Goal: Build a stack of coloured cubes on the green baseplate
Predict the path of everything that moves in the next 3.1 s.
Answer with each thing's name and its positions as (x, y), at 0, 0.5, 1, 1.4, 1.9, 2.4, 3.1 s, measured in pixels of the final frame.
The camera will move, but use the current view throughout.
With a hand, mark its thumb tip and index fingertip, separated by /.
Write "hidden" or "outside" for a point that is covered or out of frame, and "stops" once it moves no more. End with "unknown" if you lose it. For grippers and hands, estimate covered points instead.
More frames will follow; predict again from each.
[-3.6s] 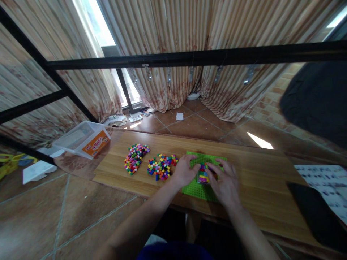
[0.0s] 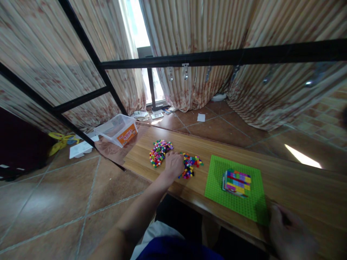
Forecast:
left hand: (180, 162)/(182, 163) (180, 162)/(182, 162) (205, 175)/(207, 173) (233, 184)/(233, 180) (232, 177)/(233, 174) (230, 173)/(229, 167) (231, 173)/(232, 168)
right hand: (274, 208)/(273, 208) (273, 207)/(271, 206) (274, 205)/(272, 203) (237, 190)/(234, 180) (238, 178)/(234, 176) (236, 176)/(234, 173) (244, 172)/(241, 170)

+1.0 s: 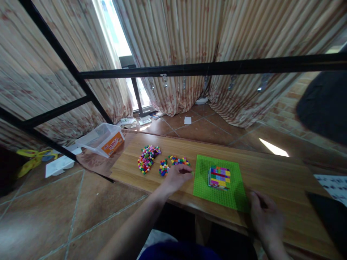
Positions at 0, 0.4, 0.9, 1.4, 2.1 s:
left hand: (191, 175)/(193, 173) (215, 180)/(215, 176) (214, 174)/(215, 170) (214, 170)/(212, 165) (214, 170)/(215, 166)
right hand: (251, 194)/(250, 192) (218, 185)/(216, 176) (218, 174)/(216, 172) (218, 172)/(216, 169) (224, 168)/(222, 166)

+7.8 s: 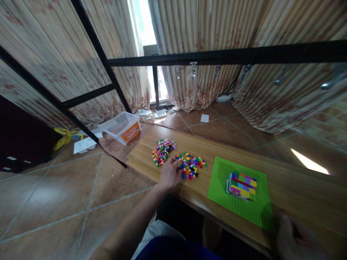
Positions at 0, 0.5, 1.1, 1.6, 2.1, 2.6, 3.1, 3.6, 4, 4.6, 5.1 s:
small blue brick: hidden hidden hidden hidden hidden (194, 176) (228, 205) (224, 202) (221, 206) (219, 205) (222, 191)
small blue brick: hidden hidden hidden hidden hidden (196, 181) (235, 213) (231, 199) (254, 224) (253, 221) (273, 204)
left hand: (180, 171)/(183, 165) (181, 168)/(183, 166) (181, 172)/(183, 173) (183, 178)/(185, 176) (182, 179)/(184, 177) (196, 183)/(192, 179) (234, 215)/(229, 212) (229, 204)/(223, 201) (210, 207)/(210, 203) (218, 209)/(221, 205) (226, 200)/(223, 192)
right hand: (281, 219)/(280, 220) (283, 217)/(280, 220) (282, 217)/(279, 218) (282, 217)/(278, 216) (281, 217)/(278, 216) (266, 213)/(263, 209) (233, 219)/(232, 211) (231, 204)/(226, 199) (254, 229)/(249, 225) (254, 226)/(251, 215) (272, 208)/(268, 199)

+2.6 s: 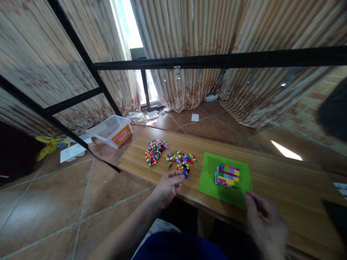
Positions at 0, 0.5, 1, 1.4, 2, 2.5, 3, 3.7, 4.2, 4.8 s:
small blue brick: (184, 172) (214, 193) (212, 192) (211, 197) (209, 196) (210, 182) (216, 169) (219, 166) stops
small blue brick: (187, 176) (220, 199) (217, 189) (239, 208) (238, 206) (252, 188) (250, 181) (249, 185) (249, 187) (248, 189)
left hand: (186, 177)/(182, 175) (219, 200)/(215, 199) (216, 193)/(211, 191) (201, 198)/(201, 195) (208, 200)/(211, 196) (214, 190)/(211, 183) (214, 173)/(218, 168) (215, 169)/(220, 167) (221, 171)/(223, 167) (217, 167)/(220, 166)
right hand: (247, 197)/(246, 194) (219, 205)/(217, 198) (217, 193)/(214, 189) (239, 212)/(235, 210) (238, 210)/(237, 201) (251, 191)/(249, 185) (249, 184)/(248, 183) (250, 187)/(248, 186) (251, 189)/(250, 189) (249, 191)/(248, 191)

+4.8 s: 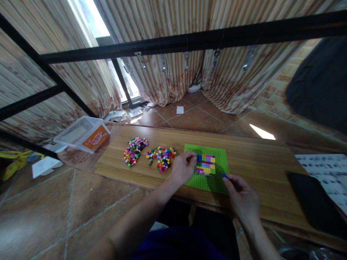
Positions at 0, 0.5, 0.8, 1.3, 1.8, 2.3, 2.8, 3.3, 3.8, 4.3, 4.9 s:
small blue brick: (223, 176) (223, 176) (221, 175) (221, 175) (201, 162) stops
left hand: (195, 158)/(198, 157) (200, 156)/(199, 154) (202, 157)/(200, 154) (202, 157)/(202, 156) (193, 159)/(196, 159) (192, 161)/(201, 159) (194, 169)/(201, 159) (196, 173)/(201, 159) (197, 176)/(200, 158) (198, 178)/(200, 160) (193, 168)/(200, 159)
right hand: (224, 177)/(224, 177) (224, 178)/(224, 177) (222, 177)/(222, 176) (222, 177)/(222, 175) (201, 167)/(200, 161) (197, 160)/(199, 157) (198, 162)/(199, 156) (202, 154)/(206, 150) (199, 155)/(202, 153) (197, 156)/(201, 153) (216, 159)/(215, 158)

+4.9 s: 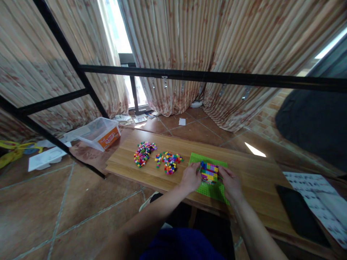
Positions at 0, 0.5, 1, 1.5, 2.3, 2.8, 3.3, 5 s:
left hand: (198, 173)/(203, 166) (202, 164)/(204, 169) (199, 164)/(202, 165) (200, 168)/(204, 165) (195, 166)/(200, 166) (198, 167)/(200, 168) (204, 165)/(204, 167) (158, 170)/(160, 168)
right hand: (218, 167)/(216, 167) (218, 167)/(216, 167) (220, 169)/(218, 169) (224, 173)/(221, 173) (235, 181)/(232, 180) (233, 181)/(231, 180) (234, 181)/(230, 180) (242, 179)/(242, 175)

